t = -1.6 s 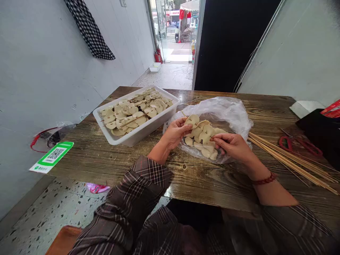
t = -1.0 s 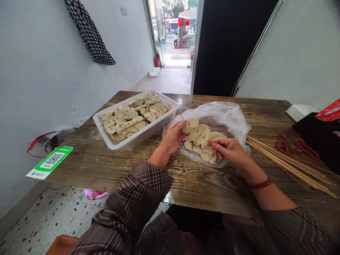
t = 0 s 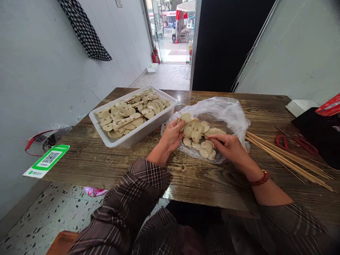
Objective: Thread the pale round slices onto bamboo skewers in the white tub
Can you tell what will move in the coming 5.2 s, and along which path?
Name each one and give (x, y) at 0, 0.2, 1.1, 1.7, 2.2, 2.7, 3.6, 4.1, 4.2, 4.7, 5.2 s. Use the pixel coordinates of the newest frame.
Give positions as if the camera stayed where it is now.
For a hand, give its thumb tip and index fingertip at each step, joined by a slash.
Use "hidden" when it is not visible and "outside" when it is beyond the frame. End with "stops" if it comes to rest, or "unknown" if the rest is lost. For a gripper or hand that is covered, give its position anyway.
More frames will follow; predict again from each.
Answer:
bamboo skewer with pale slices: (198, 130) (199, 130) (198, 127) (197, 130) (199, 130) (210, 122) (210, 122) (201, 130) stops
pale round slice: (185, 118) (188, 119) (187, 117) (187, 120) (189, 122) (202, 111) (202, 113) (194, 124) stops
small pale round slice: hidden hidden hidden hidden hidden (187, 127) (183, 122) (177, 116) (177, 116) (178, 118) (180, 119)
left hand: (188, 120)/(189, 119) (190, 122)/(191, 119) (184, 116)/(188, 113) (198, 128)/(192, 120) (202, 130)/(196, 123) (188, 120)/(188, 118) (185, 124)/(181, 124) (177, 117)/(173, 116) (177, 117)/(174, 116) (181, 118)/(178, 118) (180, 119)/(178, 118)
right hand: (211, 140)/(206, 139) (211, 140)/(206, 139) (210, 138)/(204, 137) (207, 140)/(203, 141) (208, 140)/(203, 141) (219, 132)/(215, 130) (220, 132)/(215, 131) (216, 139)/(211, 138) stops

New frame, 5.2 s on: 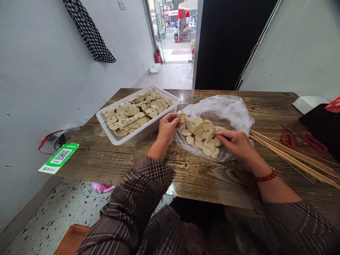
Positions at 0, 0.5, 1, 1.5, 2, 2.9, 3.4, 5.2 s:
bamboo skewer with pale slices: (204, 129) (204, 129) (204, 128) (204, 130) (203, 129) (203, 130) (199, 129) (140, 119)
left hand: (183, 117)/(181, 117) (182, 117)/(180, 117) (184, 118)/(182, 117) (185, 120)/(184, 117) (185, 115)/(187, 116) (187, 116)/(188, 118) (183, 115)/(186, 117) (191, 121)/(192, 126)
right hand: (218, 137)/(212, 137) (217, 137)/(212, 137) (217, 137)/(212, 137) (216, 137)/(212, 138) (215, 137)/(211, 139) (214, 138)/(210, 139) (214, 140)/(210, 141) (151, 117)/(156, 120)

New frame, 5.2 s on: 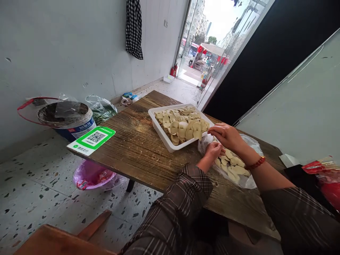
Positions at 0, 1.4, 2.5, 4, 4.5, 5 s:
bamboo skewer with pale slices: (193, 130) (195, 119) hidden hidden hidden hidden
left hand: (225, 144)/(223, 149) (224, 140)/(225, 143) (229, 144)/(224, 146) (238, 162)/(236, 161) (238, 163)/(238, 164) (238, 162)/(236, 162)
right hand: (209, 132)/(207, 135) (209, 126)/(201, 122) (273, 183)/(269, 184) (263, 150)/(259, 152) (261, 153)/(259, 152) (261, 155)/(258, 150)

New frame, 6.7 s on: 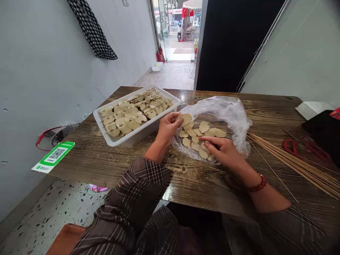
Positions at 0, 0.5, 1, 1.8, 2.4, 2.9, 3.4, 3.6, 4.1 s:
pale oval slice: (184, 120) (186, 119) (188, 121) (188, 122) (191, 124) (192, 124) (199, 127) stops
left hand: (185, 119)/(182, 117) (185, 121)/(183, 118) (188, 123)/(186, 121) (187, 121)/(185, 120) (190, 123)/(188, 123) (191, 125)/(190, 124) (196, 129)/(193, 119) (197, 126)/(196, 123) (198, 123)/(193, 133)

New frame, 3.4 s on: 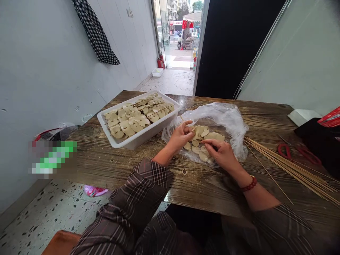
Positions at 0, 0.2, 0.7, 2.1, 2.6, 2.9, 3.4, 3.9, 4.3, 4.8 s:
thin bamboo skewer: (201, 140) (202, 139) (203, 140) (213, 131) (217, 127) (216, 127) (217, 126) (206, 137) (201, 142) (202, 141)
pale oval slice: (200, 131) (200, 131) (199, 131) (212, 127) (216, 124) (216, 124) (217, 122) (204, 132) (201, 135) (201, 134)
pale round slice: hidden hidden hidden hidden hidden hidden (198, 127) (189, 124) stops
left hand: (197, 133)/(194, 123) (198, 130)/(197, 127) (199, 127)/(194, 136) (192, 135)/(193, 134) (193, 136)/(195, 134) (200, 139)/(199, 135) (196, 125)/(195, 129) (186, 122)/(185, 124) (185, 122)/(183, 122) (187, 124)/(185, 123)
right hand: (205, 145)/(201, 144) (206, 143)/(203, 145) (205, 143)/(201, 144) (215, 135)/(212, 134) (219, 133)/(215, 133) (219, 133)/(214, 133) (220, 131)/(214, 132) (210, 141)/(205, 142) (206, 146)/(202, 147) (205, 146)/(202, 147)

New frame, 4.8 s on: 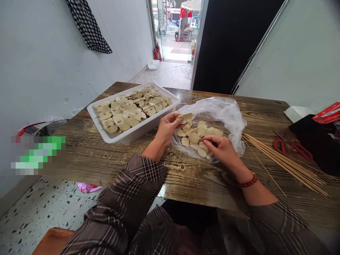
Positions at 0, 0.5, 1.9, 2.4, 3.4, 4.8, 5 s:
thin bamboo skewer: (200, 136) (199, 135) (200, 135) (200, 135) (199, 136) (212, 122) (213, 122)
pale oval slice: (200, 130) (200, 128) (200, 129) (201, 129) (200, 129) (213, 121) (214, 120)
pale round slice: (185, 118) (186, 119) (188, 121) (193, 125) (192, 125) (209, 113) (210, 113)
left hand: (185, 119)/(183, 118) (187, 119)/(183, 119) (186, 121)/(183, 120) (193, 126)/(189, 125) (194, 122)/(195, 123) (196, 133)/(196, 132) (195, 131)/(195, 132)
right hand: (203, 141)/(200, 143) (203, 140)/(199, 142) (204, 141)/(200, 141) (204, 140)/(200, 141) (202, 140)/(198, 141) (215, 130)/(210, 129) (216, 129)/(210, 128)

